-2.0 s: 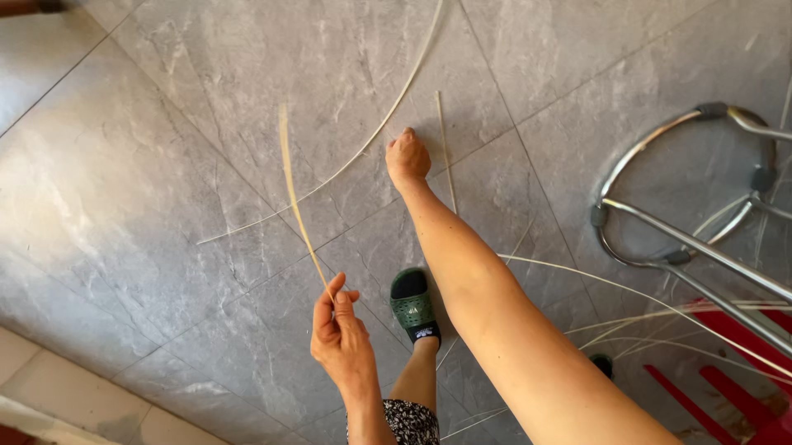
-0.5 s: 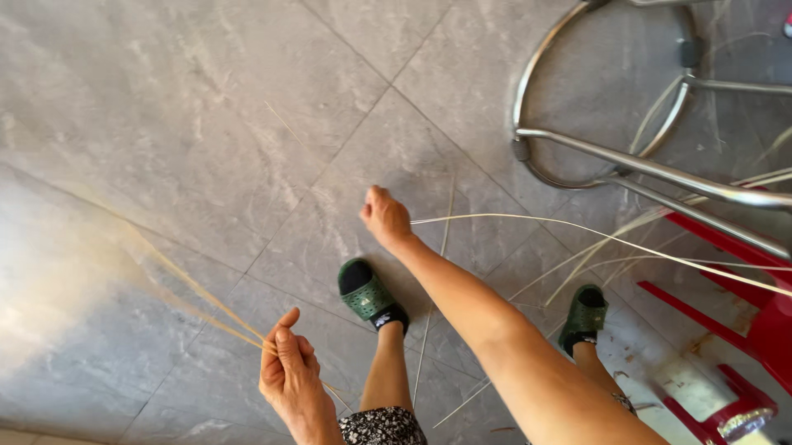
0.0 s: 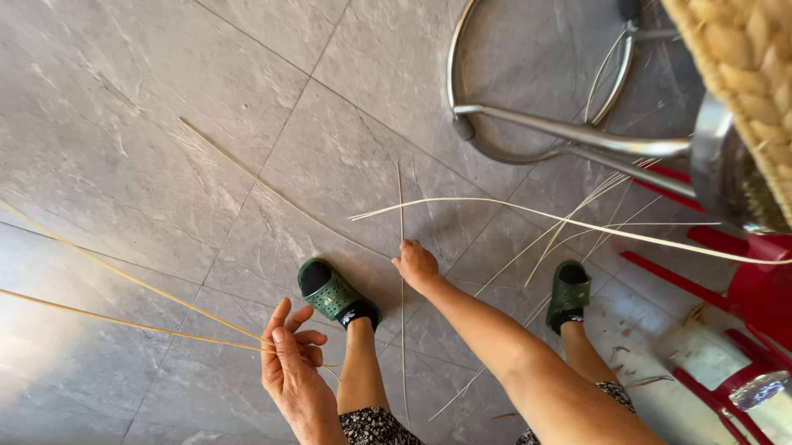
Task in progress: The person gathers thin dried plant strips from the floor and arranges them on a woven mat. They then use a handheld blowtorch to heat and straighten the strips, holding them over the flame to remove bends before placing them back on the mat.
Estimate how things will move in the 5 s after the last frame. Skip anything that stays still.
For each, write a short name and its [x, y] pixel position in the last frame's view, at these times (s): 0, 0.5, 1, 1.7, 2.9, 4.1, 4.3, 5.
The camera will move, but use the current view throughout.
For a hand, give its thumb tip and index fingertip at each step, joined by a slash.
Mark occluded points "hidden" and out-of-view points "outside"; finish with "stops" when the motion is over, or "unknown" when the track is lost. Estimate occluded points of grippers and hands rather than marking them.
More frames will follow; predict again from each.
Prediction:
small bunch of thin dried strips: [186, 321] [236, 306] [227, 296] [301, 360] [342, 242] outside outside outside
left hand: [276, 329]/[288, 304] [302, 315]/[310, 298] [297, 309]/[306, 290] [308, 330]/[277, 309] [372, 184]/[364, 180] outside outside outside
right hand: [393, 262]/[403, 250] [392, 265]/[397, 258] [375, 258]/[376, 255] [427, 341]/[427, 327] [561, 214]/[561, 211] outside outside outside

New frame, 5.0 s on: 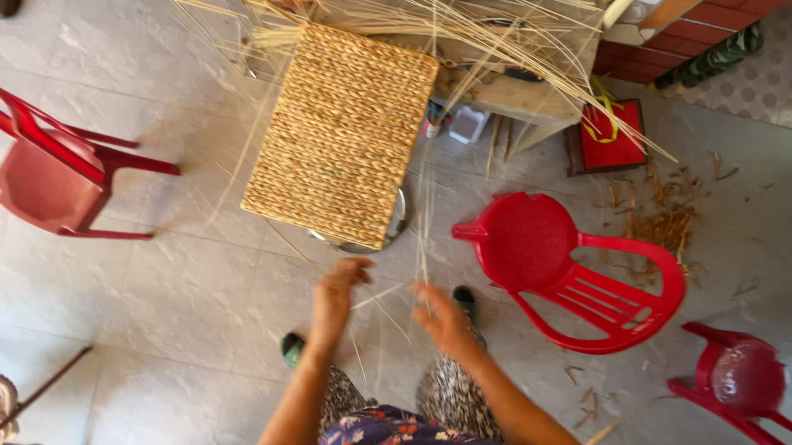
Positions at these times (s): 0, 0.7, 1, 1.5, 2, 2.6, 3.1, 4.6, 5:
small bunch of thin dried strips: [324, 274] [215, 361] outside outside [119, 260] [288, 121] [338, 138] [302, 127] [354, 78]
bright red plastic chair: [557, 266] [553, 257] [574, 275] [576, 277] [571, 242] [571, 242] hidden hidden hidden
left hand: [351, 263]/[370, 264] [101, 393]/[121, 346] outside/[111, 413] outside/[64, 432] [154, 255]/[155, 249] [302, 144]/[300, 150] [350, 161]/[343, 162] [315, 136]/[307, 132] [360, 93]/[353, 95]
right hand: [418, 313]/[417, 291] [619, 308]/[653, 288] [647, 311]/[690, 281] [622, 289]/[627, 281] [526, 215]/[521, 209] [441, 104]/[436, 106] [339, 38]/[342, 38] outside/[344, 7] [398, 1]/[387, 7]

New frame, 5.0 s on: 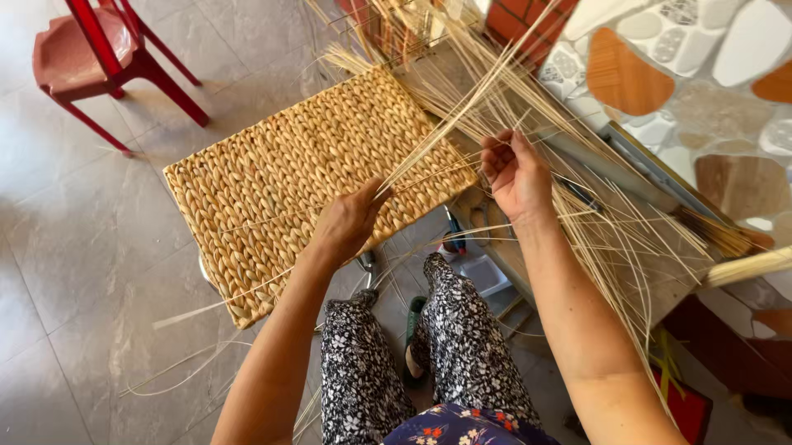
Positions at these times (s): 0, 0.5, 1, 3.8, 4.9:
small bunch of thin dried strips: [396, 176] [425, 200] [356, 171] [471, 186] [524, 225]
left hand: [385, 196]/[381, 193] [424, 204]/[401, 202] [348, 177]/[343, 184] [339, 185]/[353, 164] [346, 383]/[342, 364]
right hand: [519, 133]/[502, 132] [474, 189]/[446, 169] [506, 150]/[490, 149] [553, 192]/[536, 200] [568, 225]/[556, 234]

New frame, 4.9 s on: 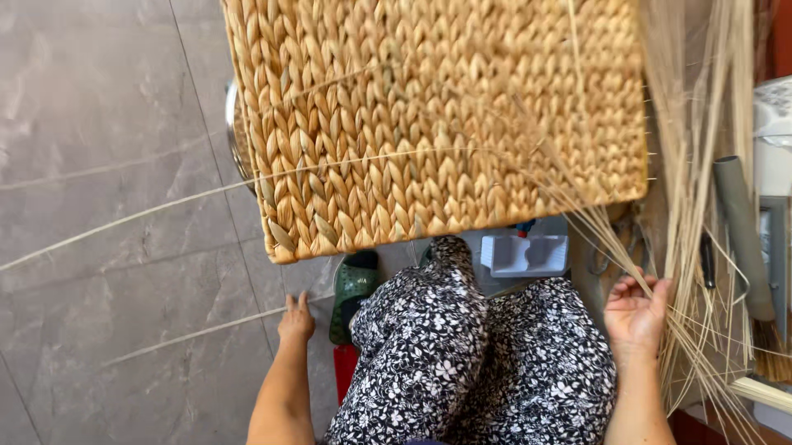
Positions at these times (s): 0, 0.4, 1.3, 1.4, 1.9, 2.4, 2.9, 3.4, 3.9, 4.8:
small bunch of thin dried strips: [613, 247] [628, 271] [627, 272] [629, 267] [620, 267] [606, 267] [601, 239] [596, 207] [631, 246] [497, 132]
left hand: [306, 312]/[304, 287] [308, 289]/[305, 276] [313, 295]/[311, 293] [309, 299]/[307, 298] [325, 303]/[322, 298] [309, 349]/[308, 352] [78, 430]/[83, 412] outside [663, 225]/[665, 215] [504, 147]/[488, 133]
right hand: [672, 281]/[650, 282] [683, 308]/[661, 315] [676, 291]/[656, 296] [678, 292]/[659, 297] [670, 289]/[651, 295] [653, 282]/[634, 286] [657, 261]/[632, 258] [634, 228]/[614, 225] [666, 247]/[651, 222] [666, 278]/[649, 253]

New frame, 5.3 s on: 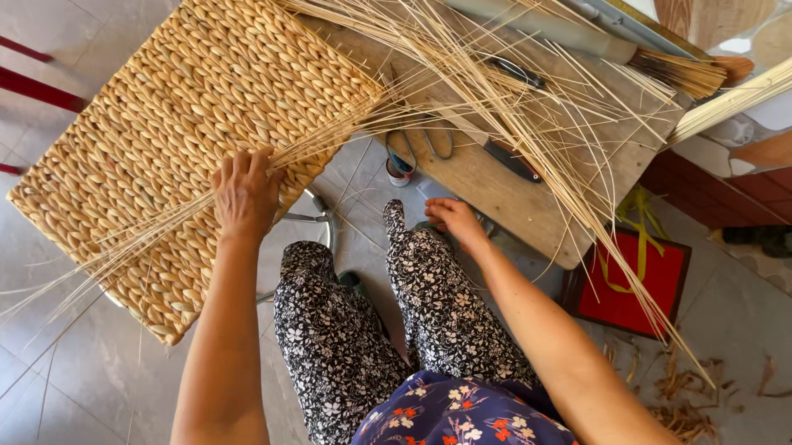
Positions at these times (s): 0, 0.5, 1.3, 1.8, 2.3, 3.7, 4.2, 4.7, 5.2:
small bunch of thin dried strips: [247, 179] [260, 179] [266, 180] [261, 185] [280, 174] [304, 171] [279, 165] [286, 165] [256, 200]
large bundle of long dried strips: [489, 105] [489, 105] [509, 46] [465, 34] [469, 16] [559, 38] [732, 195] stops
left hand: [279, 173]/[268, 150] [293, 174]/[275, 150] [292, 167]/[279, 159] [311, 179]/[299, 135] [301, 165]/[297, 134] [307, 166]/[299, 159] [292, 166]/[277, 167] [324, 183]/[295, 149] [479, 341]/[481, 304]
right hand: [433, 208]/[426, 206] [450, 163]/[449, 153] [500, 79]/[505, 71] [437, 57]/[451, 17] [453, 25]/[467, 25] [524, 81]/[517, 68] [589, 154]/[589, 140] [556, 294]/[560, 279] [528, 311]/[500, 300]

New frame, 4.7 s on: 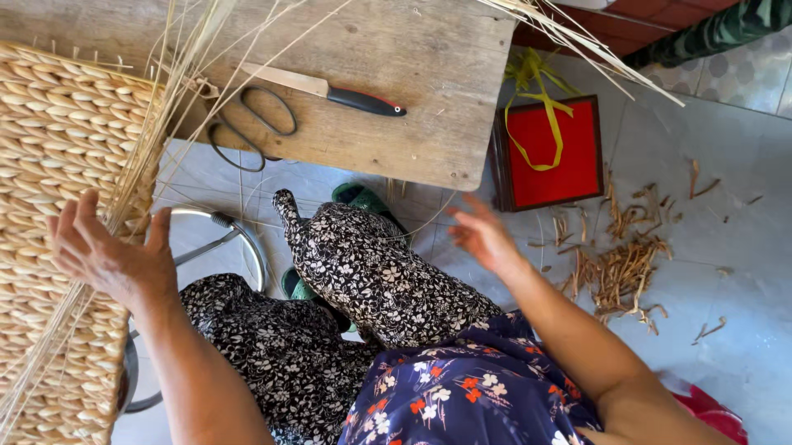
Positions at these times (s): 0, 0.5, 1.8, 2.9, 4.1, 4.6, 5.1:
small bunch of thin dried strips: [118, 216] [92, 288] stops
blue blowtorch on red gas canister: [281, 158] [281, 158] [281, 158] hidden [359, 253] [315, 277] [321, 286]
left hand: [166, 218]/[97, 202] [391, 305]/[372, 272] [261, 268]/[258, 256] [234, 249]/[228, 238] [421, 439]/[302, 383] [352, 433]/[261, 369] [348, 418]/[262, 350]
right hand: [468, 207]/[467, 189] [428, 250]/[401, 251] [337, 180]/[331, 182] [311, 194]/[290, 177] [370, 359]/[332, 318] [366, 367]/[323, 327] [351, 397]/[321, 339]

